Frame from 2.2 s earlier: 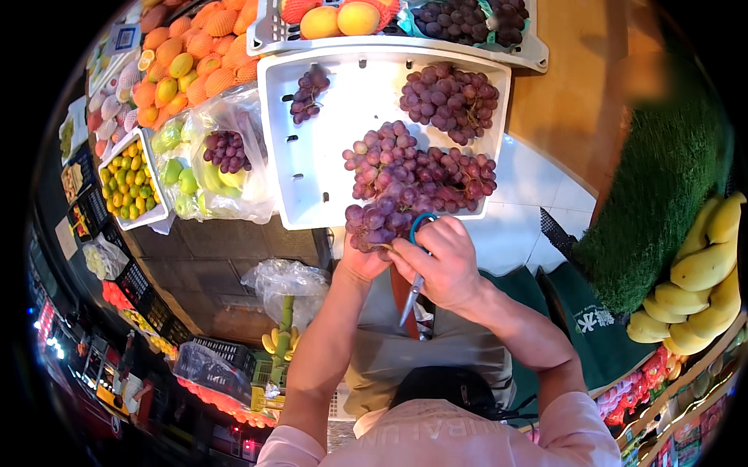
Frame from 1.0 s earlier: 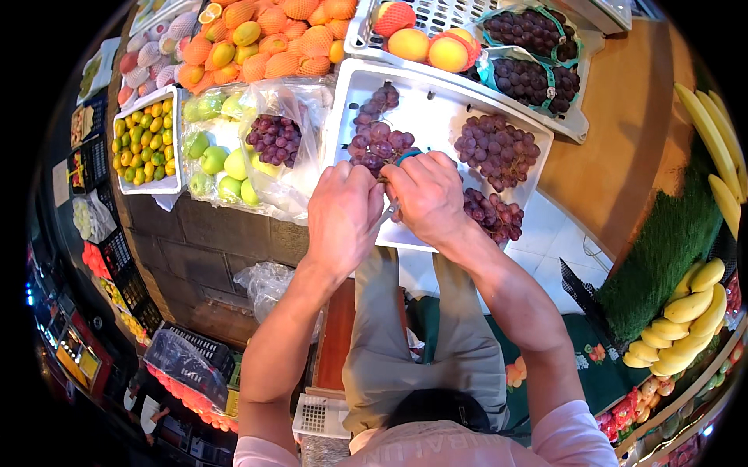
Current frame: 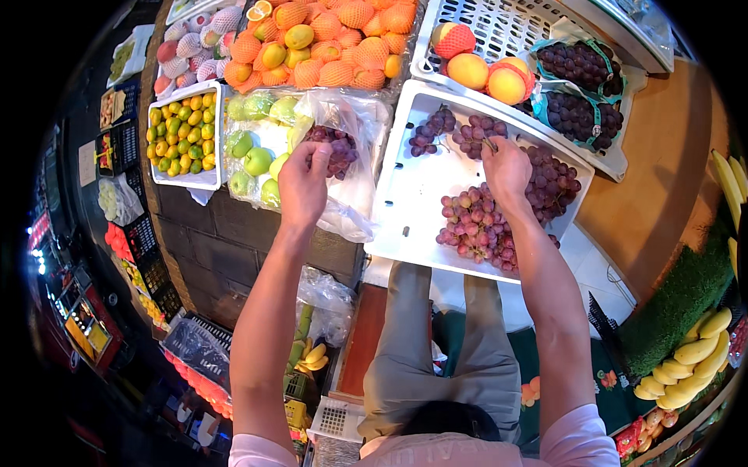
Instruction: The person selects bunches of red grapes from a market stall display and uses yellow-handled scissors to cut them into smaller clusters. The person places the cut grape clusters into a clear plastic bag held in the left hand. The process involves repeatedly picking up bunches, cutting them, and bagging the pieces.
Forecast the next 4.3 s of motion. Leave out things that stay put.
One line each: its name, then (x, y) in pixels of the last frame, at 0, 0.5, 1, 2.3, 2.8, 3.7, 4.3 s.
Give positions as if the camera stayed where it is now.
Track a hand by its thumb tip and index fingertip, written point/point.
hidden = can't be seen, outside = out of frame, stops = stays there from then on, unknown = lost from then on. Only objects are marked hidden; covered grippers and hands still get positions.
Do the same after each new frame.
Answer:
yellow-handled scissors: (491, 146) (465, 156) (410, 208) (524, 301) (527, 302) (540, 287) (548, 302)
left hand: (324, 145)/(327, 150) (315, 134)/(319, 139) (320, 125)/(327, 129) (529, 261)/(525, 256) (531, 257)/(531, 250) (524, 249)/(526, 251) (533, 256)/(529, 254)
right hand: (487, 148)/(492, 142) (454, 157)/(463, 140) (400, 205)/(407, 193) (522, 310)/(525, 296) (525, 315)/(530, 297) (544, 298)/(547, 277) (551, 313)/(552, 293)

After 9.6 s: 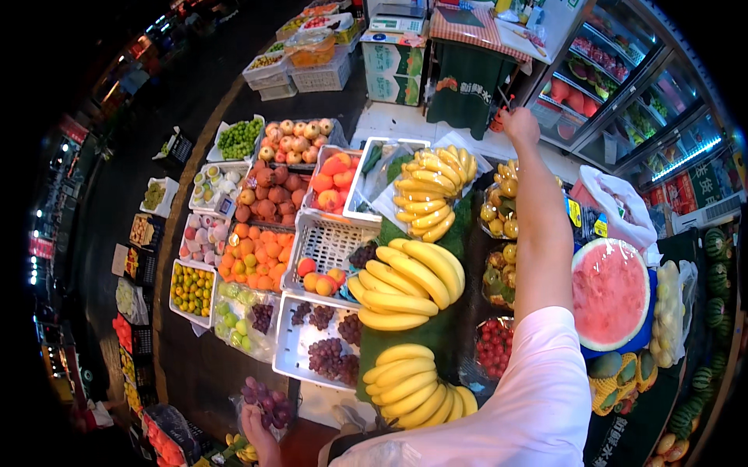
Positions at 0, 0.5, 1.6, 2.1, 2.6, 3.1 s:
yellow-handled scissors: (505, 110) (435, 123) (290, 356) (275, 320) (261, 301) hidden
clear plastic bag of grapes: (262, 322) (262, 322) (262, 322) (262, 322) (258, 329) (232, 339)
red grape cluster: (267, 404) (243, 387) (261, 330) (269, 330) (263, 332) hidden
left hand: (254, 413)/(256, 405) (236, 396)/(241, 396) (255, 330)/(259, 333) (264, 330)/(267, 333) (260, 335)/(256, 342) (232, 364)/(231, 359)
right hand: (504, 112)/(512, 118) (419, 137)/(428, 133) (282, 357)/(286, 359) (272, 322)/(277, 316) (259, 305)/(264, 304) (238, 334)/(240, 334)

